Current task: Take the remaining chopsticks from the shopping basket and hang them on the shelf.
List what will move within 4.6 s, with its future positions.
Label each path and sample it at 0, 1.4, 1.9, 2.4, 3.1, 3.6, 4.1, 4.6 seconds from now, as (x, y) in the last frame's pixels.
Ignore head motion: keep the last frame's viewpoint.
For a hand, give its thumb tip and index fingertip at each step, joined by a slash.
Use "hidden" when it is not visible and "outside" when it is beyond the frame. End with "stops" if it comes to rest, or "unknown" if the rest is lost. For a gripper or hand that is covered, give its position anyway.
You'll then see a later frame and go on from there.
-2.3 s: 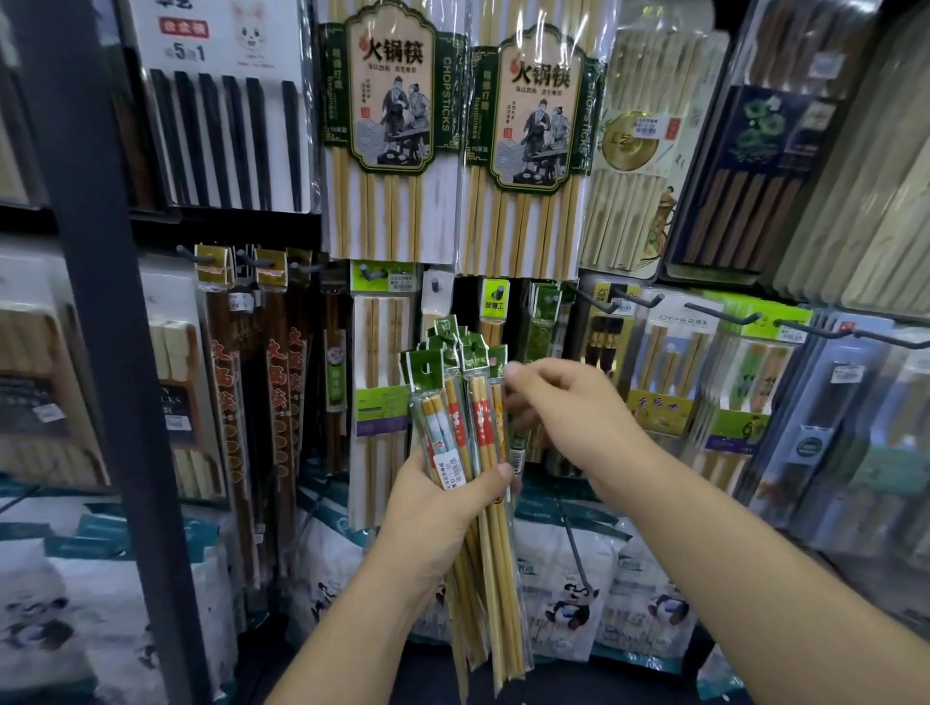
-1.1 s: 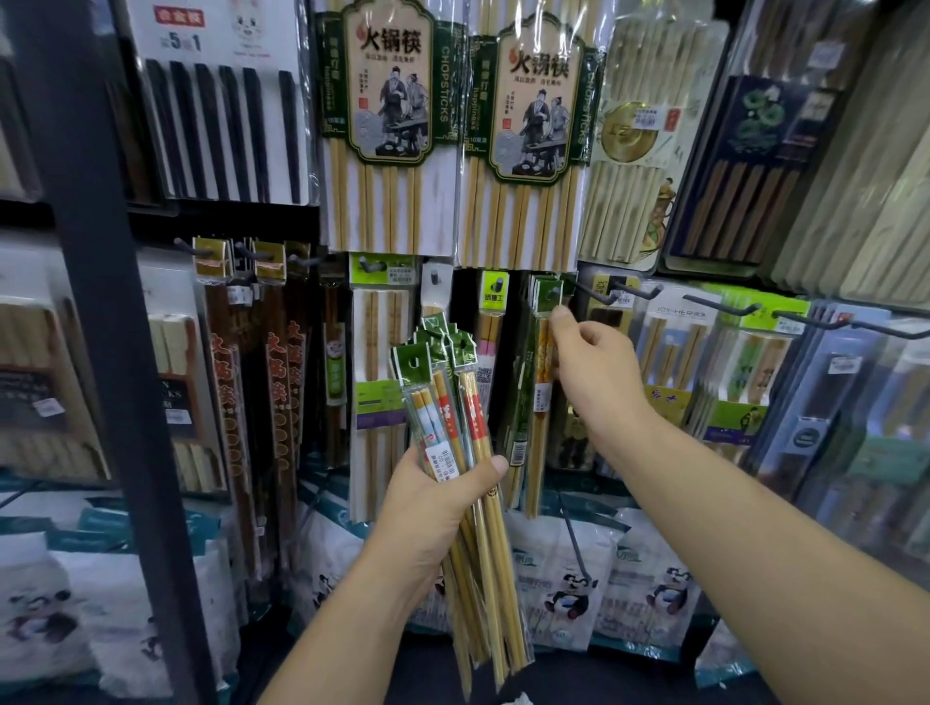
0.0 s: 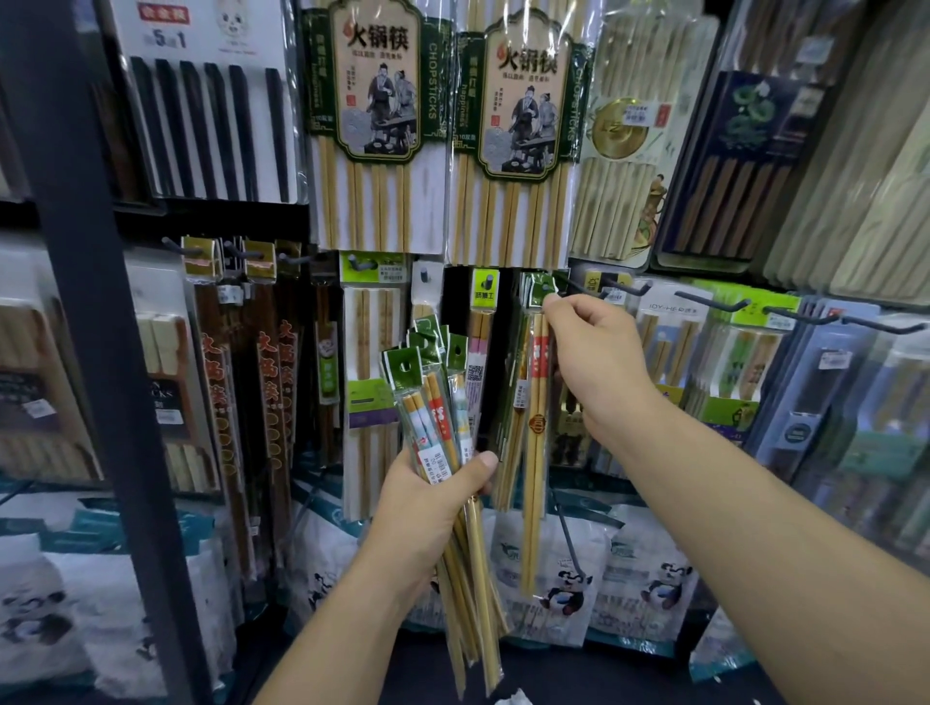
red-banded chopstick pack: (535, 429) (515, 404) (515, 404) hidden hidden hidden hidden hidden
blue-banded chopstick pack: hidden (540, 431) (540, 424) (516, 402) (516, 402) (516, 402) hidden hidden
blue-banded chopstick pack: hidden hidden hidden (492, 445) (548, 430) (549, 432) (519, 413) (516, 391)
green-backed chopstick pack: hidden hidden (458, 457) (481, 467) (461, 466) stops
left hand: (492, 456)/(474, 458) (485, 456)/(480, 428) (481, 468)/(476, 411) (494, 469)/(487, 450) (481, 473)/(478, 459) stops
right hand: (554, 296)/(537, 329) (554, 302)/(560, 336) (552, 302)/(563, 342) (482, 374)/(480, 399) (549, 297)/(541, 332) (560, 289)/(585, 342) (539, 298)/(554, 347) (534, 296)/(550, 339)

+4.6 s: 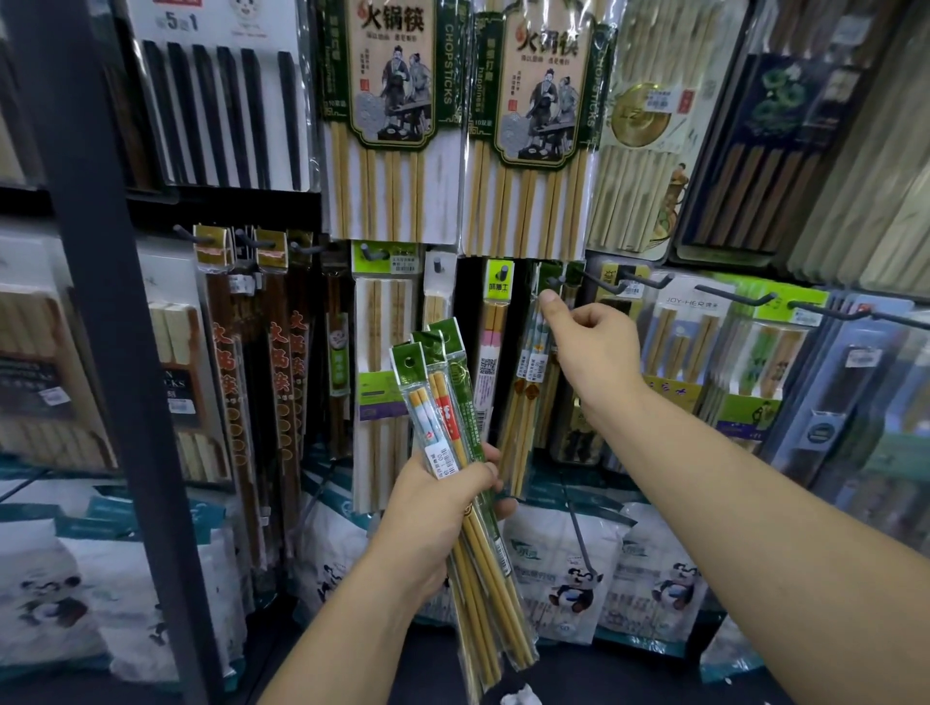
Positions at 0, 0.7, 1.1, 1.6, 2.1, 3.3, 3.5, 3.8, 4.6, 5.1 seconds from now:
green-backed chopstick pack: (477, 458) (523, 415) (551, 419) (527, 386) (542, 424) (542, 424) hidden hidden hidden hidden
green-backed chopstick pack: hidden hidden hidden (490, 488) (508, 475) (566, 407) (533, 388) stops
red-banded chopstick pack: hidden hidden hidden hidden (478, 468) (480, 451) (483, 443) (498, 449) (557, 423) (557, 424)
left hand: (493, 472)/(492, 458) (488, 452)/(492, 442) (492, 452)/(491, 445) (513, 457)/(499, 448) (513, 444)/(500, 437) (507, 457)/(493, 459) (512, 460)/(490, 455) (536, 471)/(506, 454) (508, 462)/(489, 463) (511, 460)/(492, 461)
right hand: (549, 288)/(565, 332) (538, 322)/(535, 345) (571, 285)/(572, 335) (561, 302)/(564, 343) (505, 348)/(498, 368) (569, 290)/(567, 327) (565, 307)/(568, 346) (506, 337)/(492, 363) (572, 299)/(567, 333) (568, 306)/(568, 344)

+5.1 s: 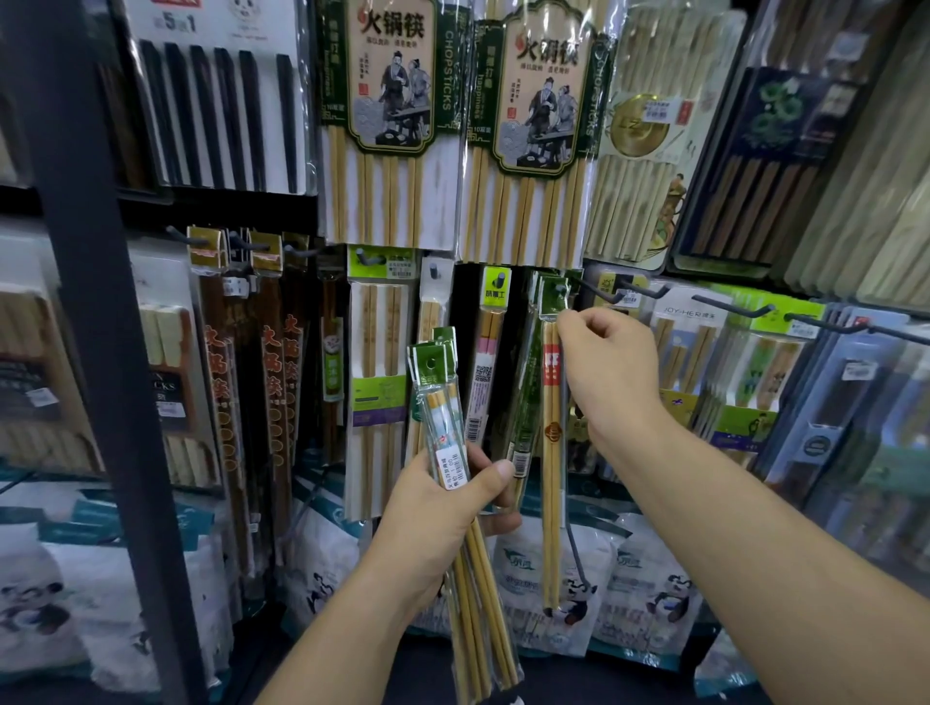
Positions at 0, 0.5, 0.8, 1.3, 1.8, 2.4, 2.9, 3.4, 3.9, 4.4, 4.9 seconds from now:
bundle of chopstick packs: (459, 512) (466, 517) (464, 517) (449, 524) (456, 522) (465, 533) (466, 532) (465, 535) (449, 519) stops
red-banded chopstick pack: (552, 433) (523, 401) (523, 401) (523, 401) (523, 401) (523, 401) (523, 401) (523, 401) hidden hidden hidden
green-backed chopstick pack: hidden hidden (493, 452) (524, 426) (536, 424) (538, 418) (543, 420) (543, 419) (520, 416) stops
blue-banded chopstick pack: hidden hidden hidden hidden (483, 559) (491, 563) (490, 569) (495, 565) (490, 550) (544, 427) (540, 419)
left hand: (506, 469)/(486, 470) (503, 442)/(493, 455) (500, 454)/(507, 458) (475, 444)/(493, 449) (484, 439)/(499, 431) (503, 484)/(504, 433) (500, 485)/(507, 436) (493, 475)/(496, 429) (499, 458)/(495, 446) (481, 436)/(470, 470) (485, 441)/(474, 470)
right hand: (565, 315)/(564, 353) (523, 339)/(516, 355) (496, 351)/(490, 380) (559, 298)/(548, 333) (567, 290)/(566, 332) (566, 295)/(576, 333) (562, 282)/(565, 334) (550, 296)/(559, 341) (492, 387)/(495, 424) (575, 288)/(568, 328) (579, 275)/(593, 323)

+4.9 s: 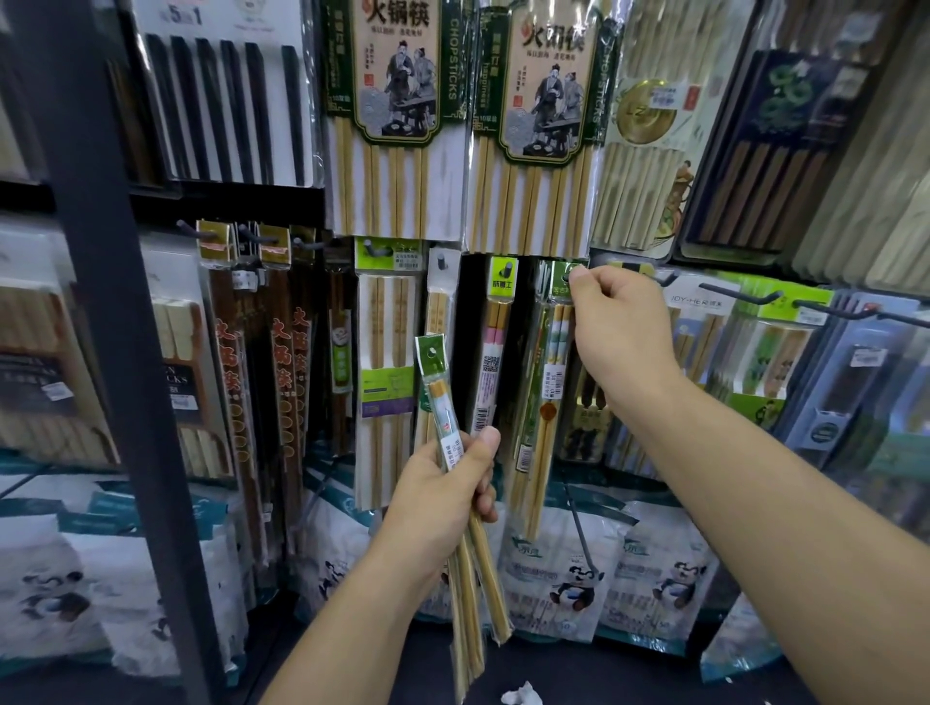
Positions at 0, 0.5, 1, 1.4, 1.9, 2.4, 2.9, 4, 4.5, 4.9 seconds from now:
bundle of chopstick packs: (459, 509) (460, 506) (469, 510) (466, 529) (465, 517) (469, 516) (468, 516) hidden hidden hidden
blue-banded chopstick pack: (548, 407) (545, 402) (530, 398) (530, 402) (530, 402) (530, 402) (530, 402) hidden hidden hidden
blue-banded chopstick pack: hidden hidden (472, 500) (494, 500) (549, 429) (556, 409) (563, 407) hidden hidden hidden
red-banded chopstick pack: hidden hidden hidden hidden (473, 506) (476, 504) (475, 504) (536, 416) (547, 413) (537, 426)
left hand: (494, 430)/(483, 458) (496, 433)/(481, 454) (486, 423)/(484, 444) (505, 424)/(515, 436) (471, 422)/(493, 448) (475, 427)/(497, 450) (475, 437)/(495, 436) (497, 443)/(529, 454) (496, 428)/(506, 454) (502, 428)/(506, 448)
right hand: (587, 264)/(601, 311) (580, 268)/(594, 321) (566, 290)/(573, 323) (499, 356)/(495, 378) (575, 293)/(569, 326) (577, 279)/(570, 312) (569, 286)/(565, 322) (577, 279)/(568, 313) (572, 286)/(578, 328) (527, 353)/(517, 375)

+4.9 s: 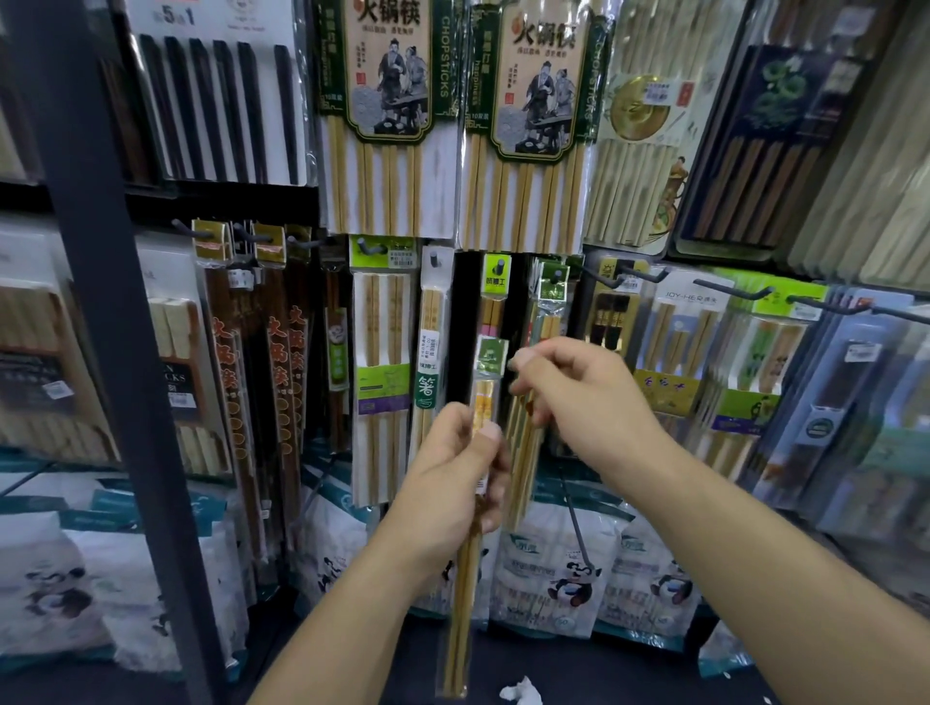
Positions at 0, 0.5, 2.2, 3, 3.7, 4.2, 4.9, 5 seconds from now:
orange-banded chopstick pack: (472, 509) (536, 412) (532, 384) (533, 375) (530, 373) (520, 385) hidden hidden
left hand: (495, 425)/(498, 444) (542, 387)/(553, 382) (550, 285)/(528, 283) (548, 346)/(527, 346) (544, 375)/(514, 369) (446, 644)/(444, 627) outside outside
right hand: (518, 349)/(509, 371) (572, 277)/(567, 311) (547, 306)/(520, 299) (539, 356)/(510, 357) (546, 381)/(528, 365) (522, 676)/(515, 688) outside outside

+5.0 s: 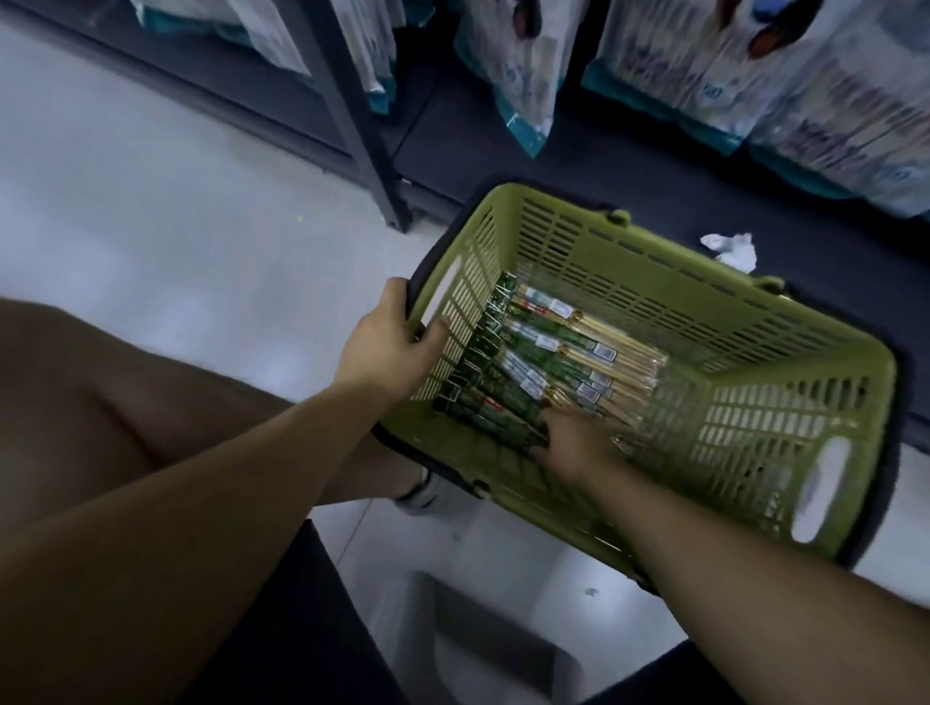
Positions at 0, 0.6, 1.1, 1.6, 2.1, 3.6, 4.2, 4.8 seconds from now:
handful of chopstick packs: (530, 424) (530, 426) (561, 418) (473, 342) (420, 326) (435, 321) (410, 315) (408, 311)
pale-banded chopstick pack: hidden hidden hidden hidden hidden hidden (533, 431) (529, 358)
left hand: (443, 313)/(415, 306) (441, 315)/(414, 307) (443, 325)/(410, 285) (511, 305)/(504, 299) (439, 268)/(432, 275) (469, 254)/(468, 270) (434, 274)/(412, 267) (429, 284)/(417, 285)
right hand: (528, 451)/(535, 431) (531, 454)/(540, 455) (551, 432)/(564, 439) (472, 374)/(459, 370) (501, 374)/(504, 379) (439, 319)/(452, 319) (523, 447)/(534, 430) (524, 369)/(526, 359)

